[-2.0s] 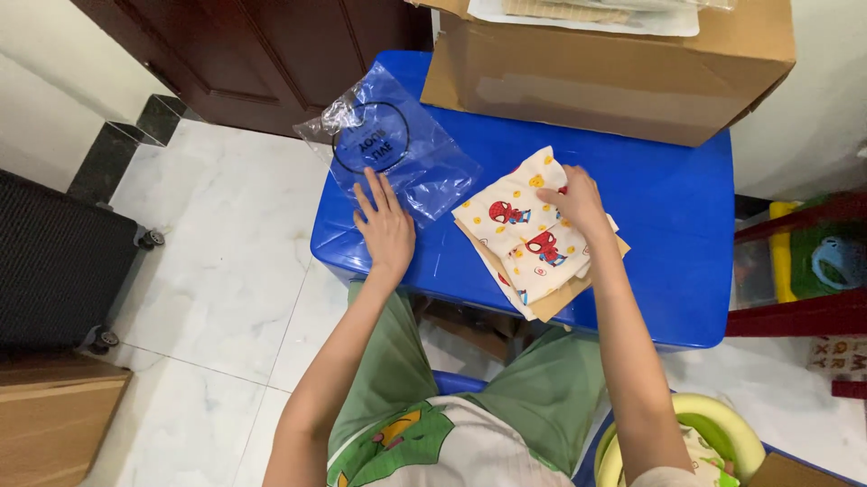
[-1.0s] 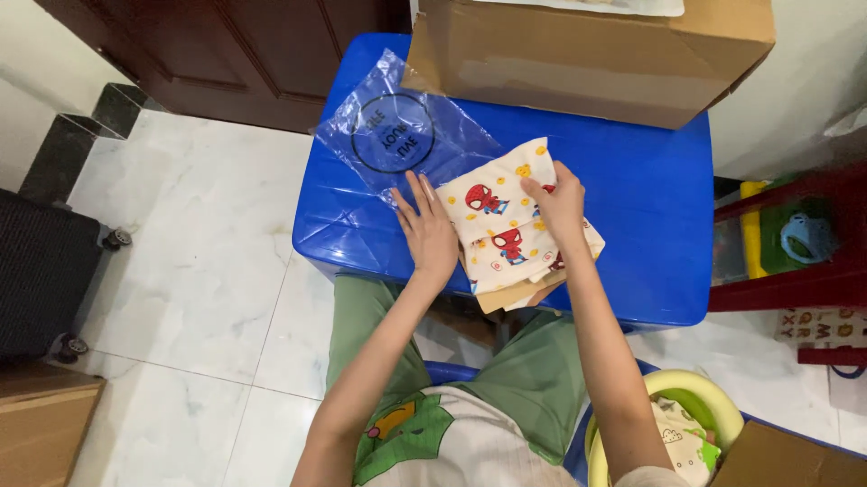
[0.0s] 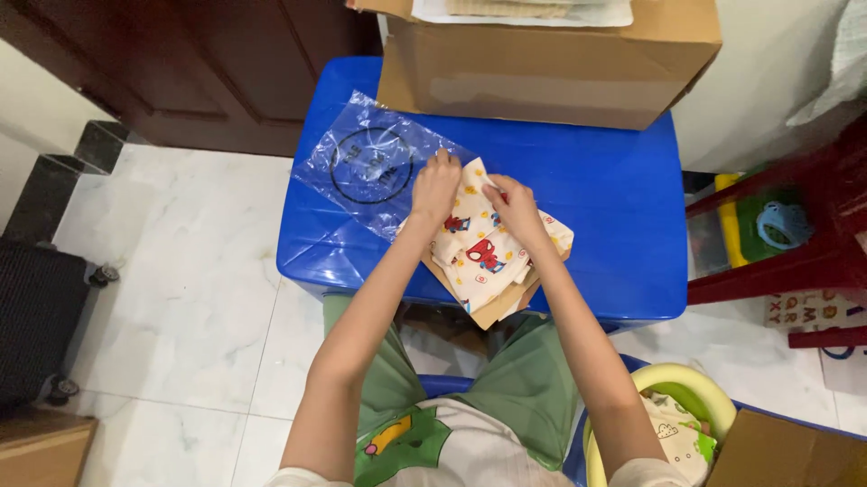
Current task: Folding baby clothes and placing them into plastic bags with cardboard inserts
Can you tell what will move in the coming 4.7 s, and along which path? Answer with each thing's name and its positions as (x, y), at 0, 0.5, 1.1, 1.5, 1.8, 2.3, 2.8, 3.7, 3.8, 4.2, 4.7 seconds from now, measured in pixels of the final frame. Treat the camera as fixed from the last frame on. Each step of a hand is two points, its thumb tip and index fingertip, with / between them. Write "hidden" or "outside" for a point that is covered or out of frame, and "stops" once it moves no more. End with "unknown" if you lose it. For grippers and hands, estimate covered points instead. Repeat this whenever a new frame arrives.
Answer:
folded Spider-Man baby clothes with cardboard insert: (488, 243) (485, 245) (478, 244) (471, 237) (469, 238) (466, 241) (461, 237) (437, 195) (439, 196) (430, 193) (425, 184)
clear LIVE YOUR LIFE plastic bag: (379, 168) (389, 146) (388, 145) (405, 151) (406, 147) (399, 151) (399, 151) (389, 157) (394, 155) (406, 166) (414, 176)
left hand: (446, 170)/(451, 165) (470, 195)/(469, 190) (467, 196)/(472, 177) (476, 204)/(483, 184) (467, 212)/(469, 189) (440, 224)/(425, 194) (430, 218)/(429, 196) (434, 221)/(431, 196) (431, 218)/(428, 179) (465, 205)/(467, 197) (446, 226)/(448, 214)
right hand: (481, 187)/(481, 177) (482, 189)/(481, 178) (495, 232)/(529, 218) (495, 220)/(505, 209) (509, 203)/(507, 210) (516, 280)/(524, 260) (480, 263)/(496, 254) (452, 230)/(461, 222) (450, 232)/(460, 224) stops

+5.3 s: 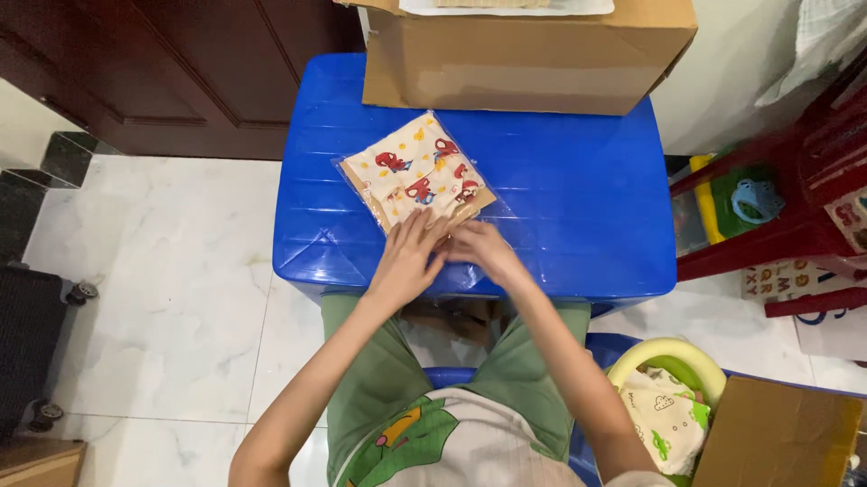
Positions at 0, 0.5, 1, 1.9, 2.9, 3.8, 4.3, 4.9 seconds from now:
folded Spider-Man baby clothes with cardboard insert: (416, 177) (413, 178) (413, 178) (413, 178) (421, 192) stops
clear LIVE YOUR LIFE plastic bag: (416, 180) (411, 177) (411, 177) (420, 190) (421, 195) stops
left hand: (444, 257)/(446, 221) (449, 218)/(437, 193) (441, 235)/(425, 190) (411, 278)/(420, 265) (388, 264)/(394, 259) (398, 270)/(405, 270) (389, 251)/(389, 257) (385, 250)/(373, 234)
right hand: (444, 228)/(442, 230) (439, 194)/(434, 176) (445, 210)/(439, 180) (510, 228)/(502, 226) (499, 237)/(494, 244) (492, 249)/(488, 256) (480, 225)/(480, 238) (478, 228)/(508, 221)

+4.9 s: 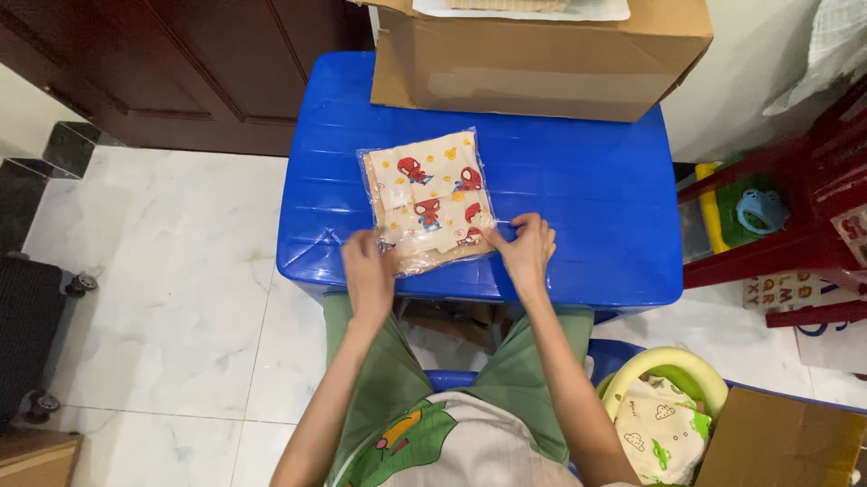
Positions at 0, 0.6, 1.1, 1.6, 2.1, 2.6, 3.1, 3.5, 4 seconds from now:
folded Spider-Man baby clothes with cardboard insert: (429, 200) (429, 200) (429, 234) (477, 213) (476, 213) (472, 213) (476, 195) (460, 173) (492, 180)
clear LIVE YOUR LIFE plastic bag: (429, 202) (428, 202) (429, 234) (477, 212) (476, 211) (472, 212) (476, 193) (460, 173) (492, 180)
left hand: (390, 253)/(379, 237) (403, 263)/(430, 244) (423, 294)/(435, 279) (452, 217)/(437, 182) (483, 232)/(478, 193) (421, 217)/(394, 186) (432, 218)/(428, 223) (408, 193)/(407, 200) (463, 254)/(455, 234)
right hand: (485, 233)/(515, 226) (461, 254)/(487, 213) (466, 283)/(450, 254) (530, 212)/(564, 175) (477, 217)/(479, 188) (515, 227)/(540, 218) (538, 208)/(556, 184) (513, 203)/(521, 188) (545, 214)/(557, 205)

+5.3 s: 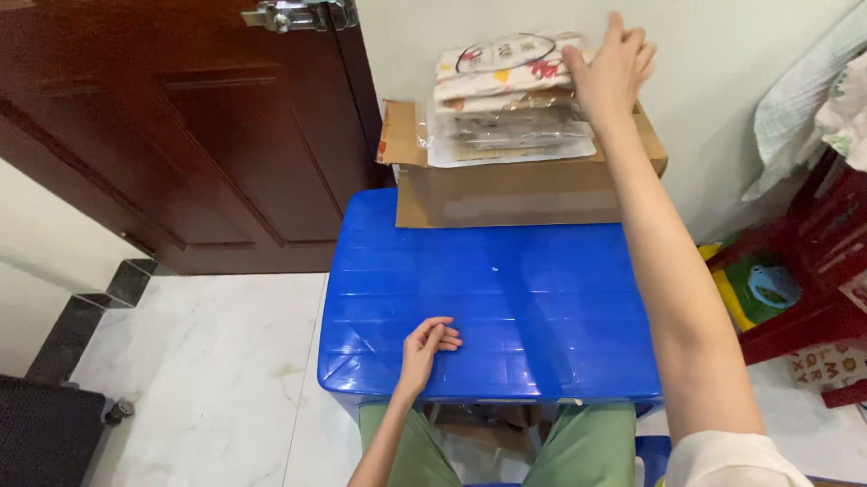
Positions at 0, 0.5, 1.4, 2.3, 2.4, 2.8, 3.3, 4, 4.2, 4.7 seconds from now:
clear LIVE YOUR LIFE plastic bag: (507, 60) (509, 80) stops
clear LIVE YOUR LIFE plastic bag: hidden hidden hidden (495, 371) (475, 361) (408, 297) (390, 318) (399, 320) (360, 295) (374, 311)
brown square cardboard insert: hidden hidden hidden hidden hidden hidden hidden (494, 481) (438, 372) (398, 300)
left hand: (441, 325)/(451, 321) (437, 328)/(447, 325) (440, 332)/(450, 326) (439, 376)/(443, 366) (413, 352)/(421, 347) (407, 372)/(421, 361) (464, 363)/(436, 333) (401, 353)/(403, 350) (328, 329)/(332, 309) (429, 320)/(438, 301)
right hand: (569, 49)/(612, 16) (561, 190)/(550, 191) (516, 410)/(514, 409) (536, 342)/(561, 299) (526, 326)/(529, 325) (522, 358)/(507, 356) (521, 414)/(528, 415) (545, 448)/(511, 422) (491, 351)/(480, 325) (459, 300)/(462, 292)

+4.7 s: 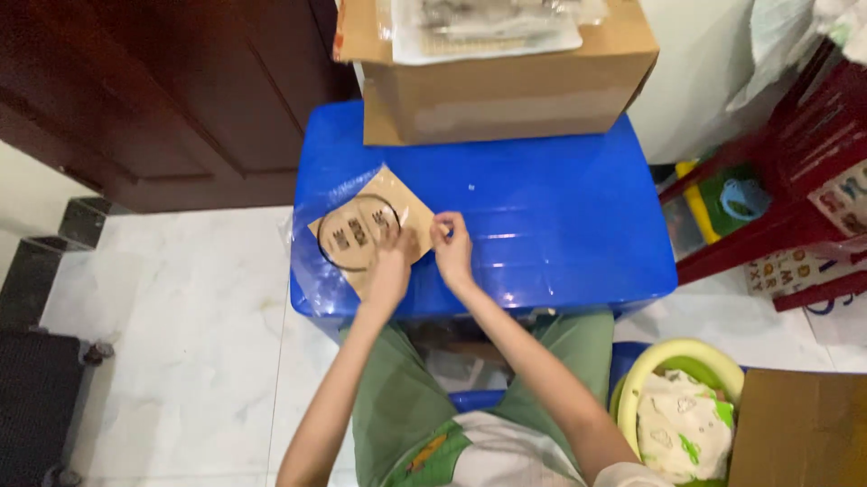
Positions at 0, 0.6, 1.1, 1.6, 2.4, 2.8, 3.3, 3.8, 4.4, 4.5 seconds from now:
clear LIVE YOUR LIFE plastic bag: (347, 241) (344, 229) (342, 211) (350, 213) (352, 187) stops
brown square cardboard insert: (371, 229) (354, 204) (363, 196) (363, 200) (369, 174) stops
frog-print baby shirt with brown trim: (684, 426) (684, 426) (684, 426) (684, 426) (688, 414) (724, 408) (535, 292) (474, 251) stops
frog-print baby shorts: hidden hidden hidden hidden hidden hidden hidden (695, 463) (666, 446) (668, 443)
left hand: (404, 248)/(413, 227) (422, 217)/(408, 204) (390, 167)/(370, 148) (398, 170)/(360, 146) (450, 266)/(421, 223) (425, 274)/(397, 241) (519, 305)/(517, 291) (454, 274)/(433, 231) (440, 263)/(434, 229) (442, 265)/(442, 241)
right hand: (435, 226)/(438, 218) (403, 203)/(400, 189) (410, 167)/(411, 156) (639, 231)/(633, 222) (658, 417)/(661, 405) (786, 402)/(776, 404) (568, 266)/(552, 265) (523, 266)/(521, 241) (650, 411)/(675, 400) (636, 423)/(657, 410)

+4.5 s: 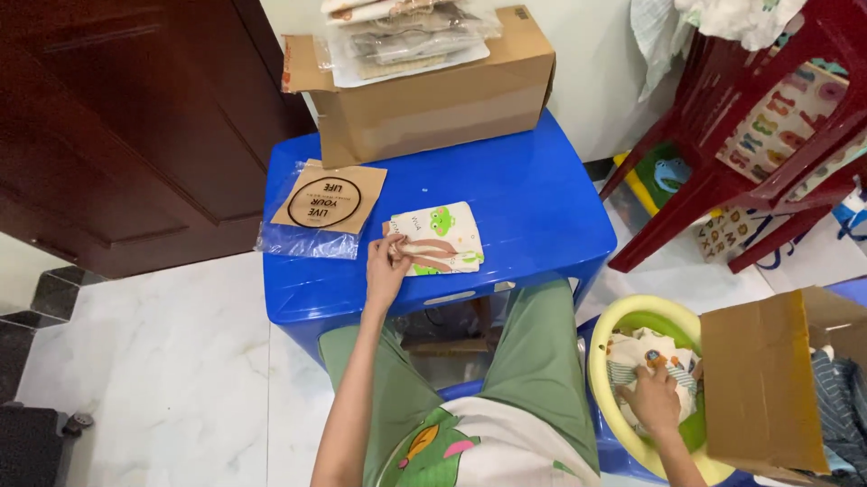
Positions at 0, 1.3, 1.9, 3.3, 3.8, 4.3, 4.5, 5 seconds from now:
frog-print baby shirt with brown trim: (436, 239) (432, 236) (437, 241) (402, 199) (472, 158) (556, 148) (511, 180) (464, 229)
frog-print baby shorts: (648, 395) (676, 337) (538, 197) (497, 144) stops
left hand: (406, 258)/(404, 236) (400, 249)/(401, 237) (402, 260)/(405, 245) (333, 173)/(342, 167) (425, 184)/(431, 177) (559, 239)/(560, 241) (492, 244)/(486, 247) (407, 292)/(401, 283)
right hand: (617, 385)/(634, 370) (706, 280)/(705, 271) (546, 110)/(548, 91) (453, 151)/(447, 152) (543, 70)/(534, 74) outside/(612, 21) (435, 90)/(427, 92) (493, 194)/(492, 185)

